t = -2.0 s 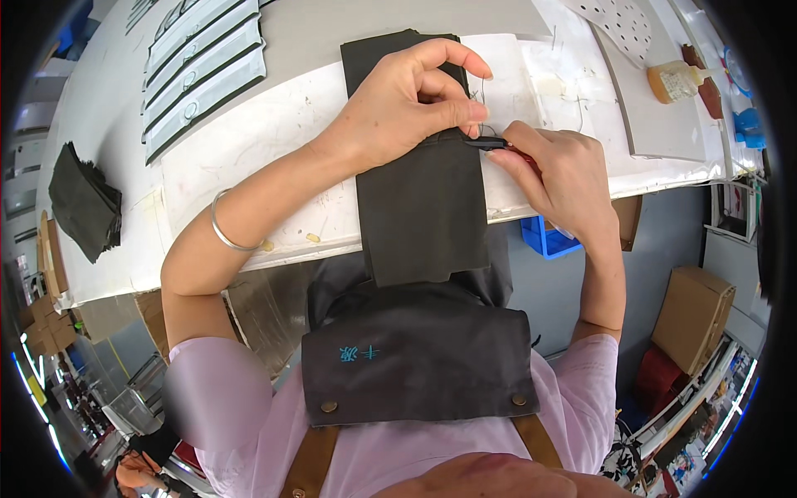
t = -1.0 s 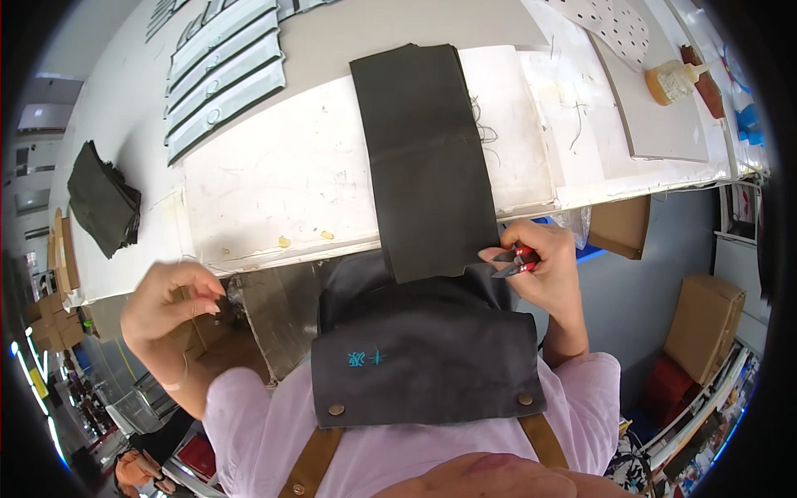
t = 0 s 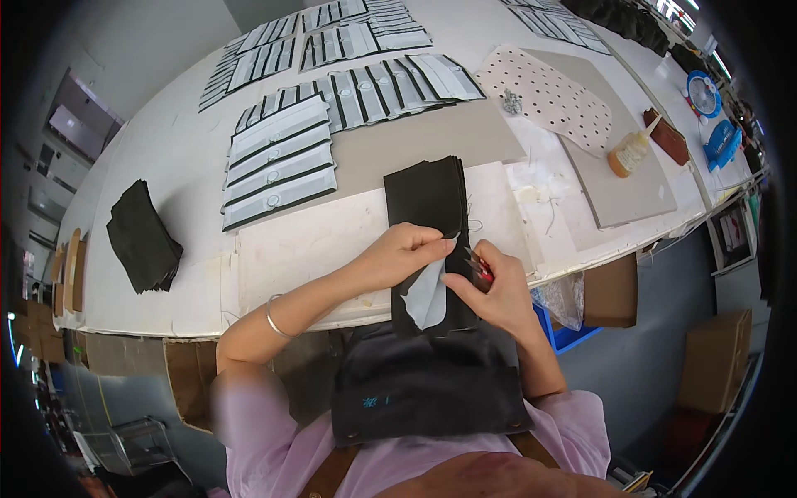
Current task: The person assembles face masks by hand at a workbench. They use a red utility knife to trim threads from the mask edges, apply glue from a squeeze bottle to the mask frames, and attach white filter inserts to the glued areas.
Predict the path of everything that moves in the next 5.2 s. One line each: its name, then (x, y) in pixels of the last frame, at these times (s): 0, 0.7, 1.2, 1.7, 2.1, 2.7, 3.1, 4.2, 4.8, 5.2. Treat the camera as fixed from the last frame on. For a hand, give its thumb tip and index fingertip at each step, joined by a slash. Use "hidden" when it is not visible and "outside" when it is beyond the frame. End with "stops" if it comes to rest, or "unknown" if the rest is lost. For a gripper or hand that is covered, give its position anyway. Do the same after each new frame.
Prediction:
red-handled thread snips: (481, 269) (531, 244) (458, 306) (429, 311) stops
black fabric panel with white backing: (432, 243) (415, 230) (413, 259) stops
left hand: (452, 245)/(424, 264) (378, 263)/(380, 274) (382, 248)/(386, 235) (377, 244)/(373, 238) stops
right hand: (449, 276)/(478, 274) (506, 228)/(517, 244) (444, 289)/(467, 286) (426, 296)/(447, 293) (424, 297)/(445, 294) (428, 298)/(444, 293) stops

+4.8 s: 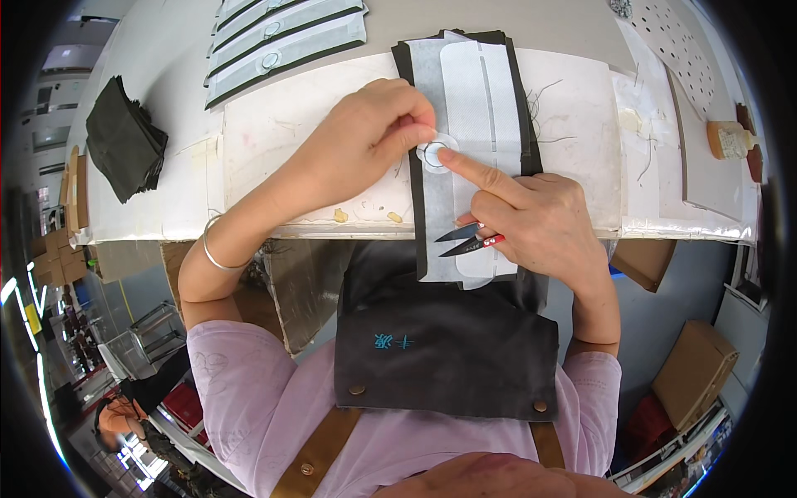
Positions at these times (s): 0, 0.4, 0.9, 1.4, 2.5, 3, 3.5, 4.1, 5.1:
red-handled thread snips: (479, 237) (480, 238) (474, 234) (480, 233) (530, 210) (503, 110) (480, 100) (474, 98) (556, 203)
left hand: (423, 132)/(414, 126) (422, 136)/(415, 127) (419, 134)/(409, 129) (428, 135)/(422, 131) (411, 136)/(409, 123) (418, 138)/(414, 129) (423, 122)/(415, 118) (421, 116)/(415, 113) (391, 144)/(395, 158)
right hand: (480, 221)/(505, 221) (481, 222)/(507, 221) (478, 224)/(500, 221) (483, 218)/(509, 222) (526, 209)/(509, 191) (482, 140)/(515, 123) (455, 129)/(500, 111) (449, 126)/(496, 108) (517, 212)/(552, 193)

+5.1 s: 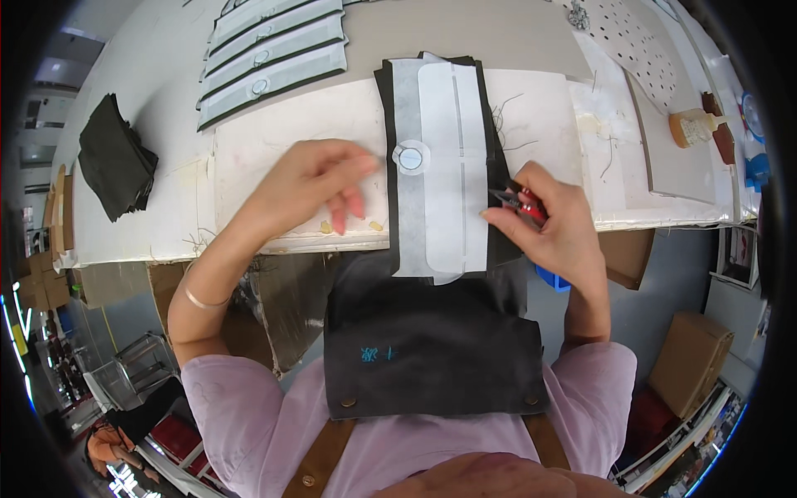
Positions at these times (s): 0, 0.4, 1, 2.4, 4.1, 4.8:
red-handled thread snips: (523, 205) (536, 200) (570, 138) (570, 10) (624, 37) (547, 196)
black fabric panel with white backing: (441, 162) (425, 135) (420, 150) (499, 36) (458, 37) (458, 37)
left hand: (371, 161)/(375, 175) (398, 120)/(379, 155) (426, 38)/(421, 77) (470, 126)/(483, 98) (452, 102)/(469, 83) (466, 172)/(468, 160)
right hand: (488, 216)/(519, 197) (486, 213)/(517, 198) (536, 138)/(554, 154) (554, 35)/(574, 27) (604, 33)/(617, 43) (524, 203)/(546, 192)

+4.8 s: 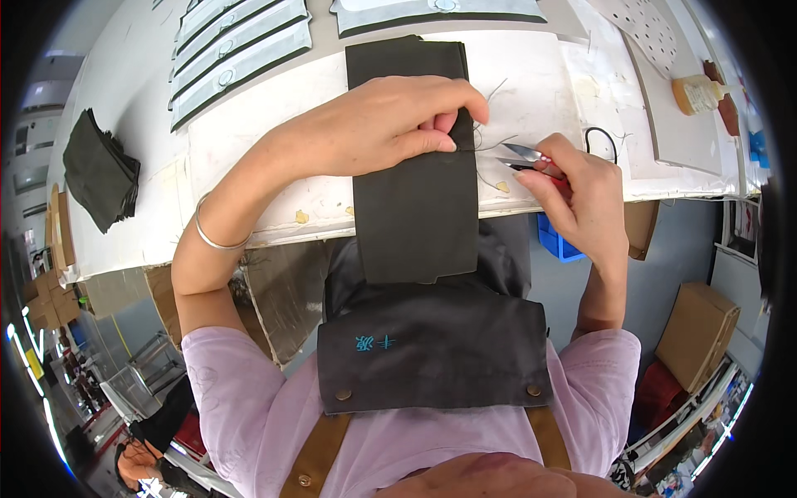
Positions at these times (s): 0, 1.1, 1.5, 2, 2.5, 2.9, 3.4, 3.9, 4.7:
red-handled thread snips: (543, 164) (532, 189) (492, 252) (441, 278) (512, 221) (580, 186) (446, 236) (418, 237) (416, 240)
black fabric panel with white backing: (413, 168) (413, 168) (413, 168) (407, 133) (391, 176) (420, 156) (403, 170) stops
left hand: (449, 143)/(449, 130) (439, 121)/(423, 119) (181, 259)/(172, 260) (460, 202)/(410, 204) (391, 153)/(405, 140) (399, 180)/(389, 216) (355, 160)/(361, 141) (266, 165)/(259, 155) (350, 168)/(351, 156)
right hand: (516, 174)/(541, 160) (499, 203)/(532, 190) (454, 252)/(484, 245) (422, 266)/(451, 265) (454, 212)/(497, 235) (540, 186)/(549, 212) (428, 217)/(459, 216) (425, 211)/(438, 214) (416, 218)/(448, 219)

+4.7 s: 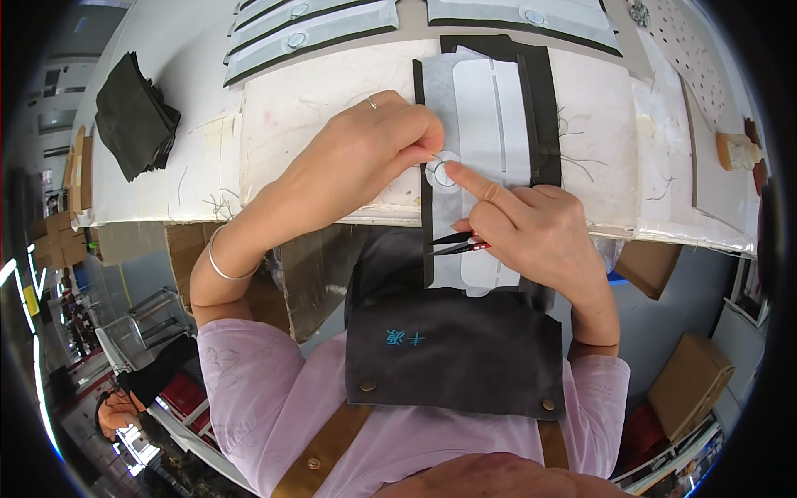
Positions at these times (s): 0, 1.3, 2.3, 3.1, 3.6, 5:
red-handled thread snips: (472, 242) (475, 245) (477, 244) (480, 243) (488, 240) (595, 191)
left hand: (421, 158)/(426, 145) (427, 157)/(423, 147) (426, 150)/(423, 140) (415, 184)/(415, 156) (420, 155)/(417, 146) (255, 186)/(254, 169)
right hand: (475, 220)/(508, 227) (470, 222)/(502, 224) (473, 224)/(498, 222) (468, 223)/(517, 229) (473, 229)/(518, 223) (554, 233)/(592, 199)

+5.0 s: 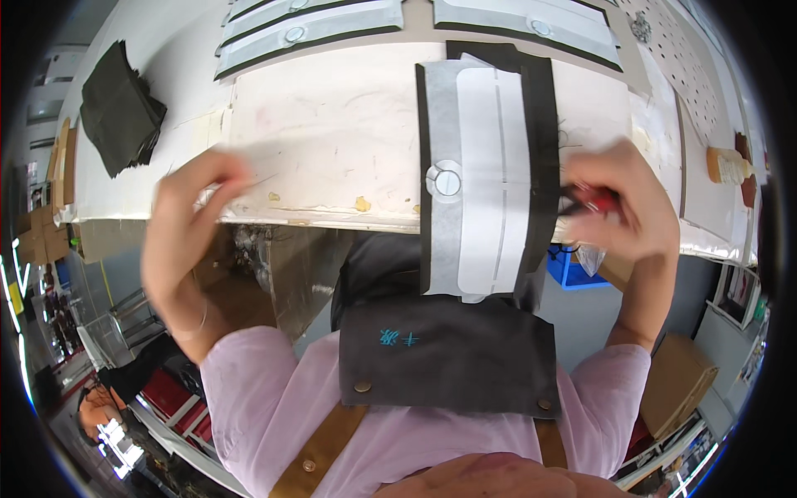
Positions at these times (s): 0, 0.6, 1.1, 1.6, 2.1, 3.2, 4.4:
red-handled thread snips: (590, 202) (491, 263) (566, 258) (707, 67) hidden (709, 148) (575, 194)
black fabric panel with white backing: (488, 179) (441, 169) (455, 152) (544, 4) outside outside hidden
left hand: (239, 191)/(239, 172) (358, 99)/(354, 63) (358, 88)/(347, 63) (406, 19)/outside outside (637, 412)/(655, 452) (546, 157)/(535, 154)
right hand: (550, 243)/(587, 209) (470, 275)/(498, 264) (537, 255)/(563, 254) (659, 30)/(692, 71) outside (697, 140)/(688, 153) (567, 203)/(585, 204)

